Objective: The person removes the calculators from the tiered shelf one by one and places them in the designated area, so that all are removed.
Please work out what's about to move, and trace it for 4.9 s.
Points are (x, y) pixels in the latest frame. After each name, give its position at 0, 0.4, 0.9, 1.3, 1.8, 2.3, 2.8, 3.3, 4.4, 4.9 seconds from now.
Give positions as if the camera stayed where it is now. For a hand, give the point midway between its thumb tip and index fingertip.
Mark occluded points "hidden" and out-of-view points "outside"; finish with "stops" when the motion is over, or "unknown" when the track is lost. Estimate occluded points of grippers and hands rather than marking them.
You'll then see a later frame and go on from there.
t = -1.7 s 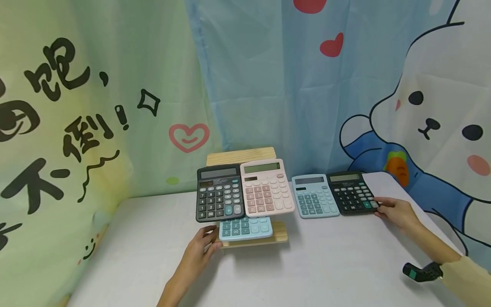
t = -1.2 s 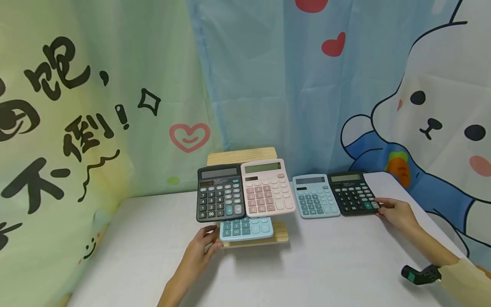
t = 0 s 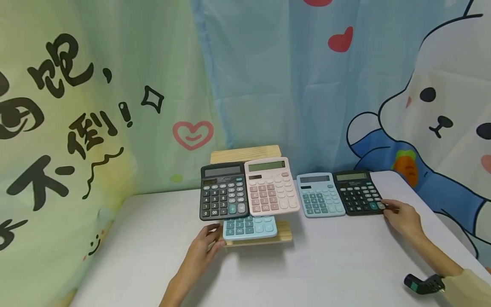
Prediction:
right hand: (386, 204) (388, 200) (356, 201) (336, 203) (320, 205) (309, 198) (300, 195) stops

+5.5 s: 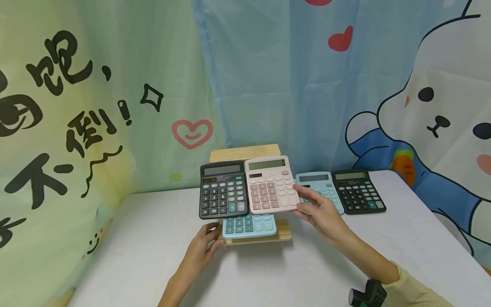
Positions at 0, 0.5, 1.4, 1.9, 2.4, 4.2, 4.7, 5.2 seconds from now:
pink calculator: (272, 184) (278, 181) (303, 176) (321, 172) (343, 171) (394, 175) (404, 178) (402, 180)
right hand: (299, 193) (306, 191) (332, 184) (350, 182) (372, 180) (420, 183) (432, 186) unknown

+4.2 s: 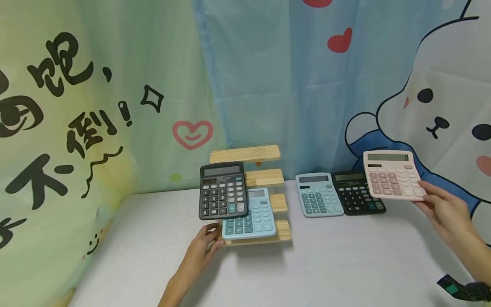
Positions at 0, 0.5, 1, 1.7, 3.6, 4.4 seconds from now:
pink calculator: (394, 176) (403, 179) (402, 181) (400, 184) (398, 188) (398, 189)
right hand: (420, 184) (432, 187) unknown

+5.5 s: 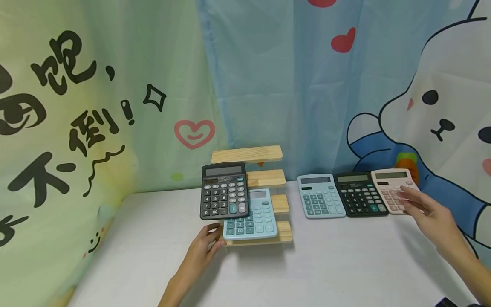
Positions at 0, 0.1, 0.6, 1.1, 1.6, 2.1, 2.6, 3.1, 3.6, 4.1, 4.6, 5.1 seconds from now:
right hand: (404, 192) (397, 193) (373, 200) (336, 206) (281, 197) (253, 187) (249, 189) stops

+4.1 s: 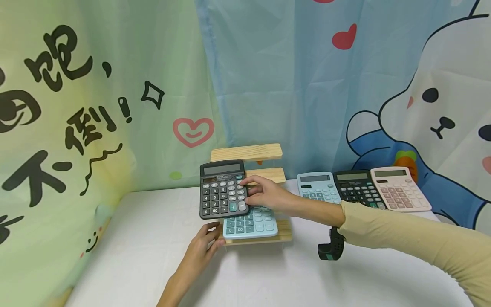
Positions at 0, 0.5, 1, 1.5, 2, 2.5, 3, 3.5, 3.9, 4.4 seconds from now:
black calculator with grey display: (224, 189) (224, 188) (225, 189) (228, 189) (241, 181) (275, 179) (317, 193) (337, 209) (344, 215) (345, 221)
right hand: (248, 191) (248, 189) (249, 188) (252, 187) (268, 181) (303, 182) (343, 198) (361, 213) (368, 217) (369, 222)

